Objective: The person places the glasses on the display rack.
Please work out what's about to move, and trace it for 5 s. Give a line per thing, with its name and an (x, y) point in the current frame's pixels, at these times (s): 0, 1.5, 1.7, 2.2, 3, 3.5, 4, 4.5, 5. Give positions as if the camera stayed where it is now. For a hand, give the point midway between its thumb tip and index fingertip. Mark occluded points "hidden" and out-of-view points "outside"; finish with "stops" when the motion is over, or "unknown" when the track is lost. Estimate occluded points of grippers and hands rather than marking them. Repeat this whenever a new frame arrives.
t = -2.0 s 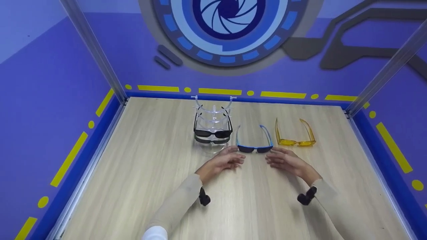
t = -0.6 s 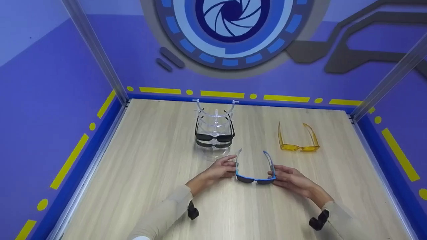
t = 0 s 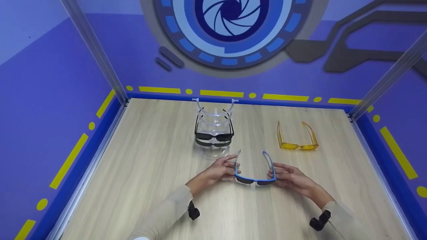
blue-framed sunglasses: (256, 181) (265, 171) (264, 167) (261, 163) (239, 158) (230, 156) (222, 149) (218, 139) (216, 134)
left hand: (238, 167) (243, 153) (242, 149) (238, 144) (216, 143) (208, 141) (201, 135) (199, 126) (198, 122)
right hand: (277, 171) (293, 162) (293, 159) (288, 154) (266, 149) (257, 145) (249, 138) (245, 131) (241, 127)

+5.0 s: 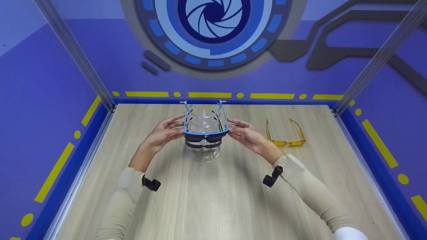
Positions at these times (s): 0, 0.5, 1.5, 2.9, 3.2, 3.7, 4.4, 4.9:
left hand: (187, 124) (186, 122) (186, 122) (178, 143) (190, 152) (208, 158) (233, 161) (244, 161)
right hand: (230, 127) (228, 124) (228, 125) (244, 137) (252, 142) (270, 152) (296, 158) (305, 160)

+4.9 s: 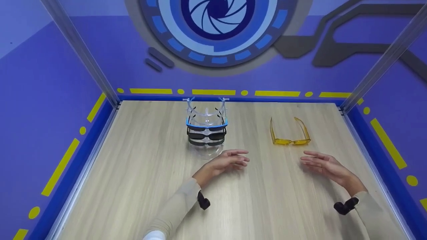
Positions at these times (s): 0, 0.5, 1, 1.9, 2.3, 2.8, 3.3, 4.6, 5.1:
yellow sunglasses: (292, 142) (292, 142) (292, 142) (291, 142) (290, 143) (278, 156) (266, 175) (243, 183) (243, 183)
left hand: (247, 159) (256, 150) (262, 143) (275, 140) (275, 140) (262, 148) (248, 164) (223, 173) (224, 172)
right hand: (309, 159) (317, 154) (323, 145) (311, 139) (310, 141) (300, 152) (289, 167) (266, 174) (264, 173)

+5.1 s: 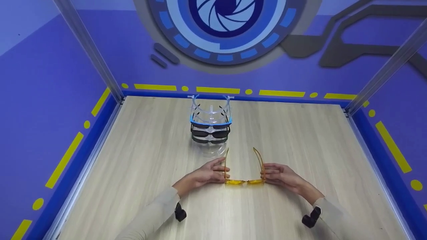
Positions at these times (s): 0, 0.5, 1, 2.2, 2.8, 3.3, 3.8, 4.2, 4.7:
yellow sunglasses: (245, 182) (246, 184) (252, 178) (276, 155) (271, 146) (262, 135) (247, 126) (234, 123) (225, 122)
left hand: (227, 170) (228, 172) (233, 164) (251, 138) (247, 128) (238, 118) (224, 111) (210, 109) (202, 108)
right hand: (266, 172) (268, 173) (274, 169) (304, 151) (300, 142) (291, 130) (275, 121) (261, 117) (251, 116)

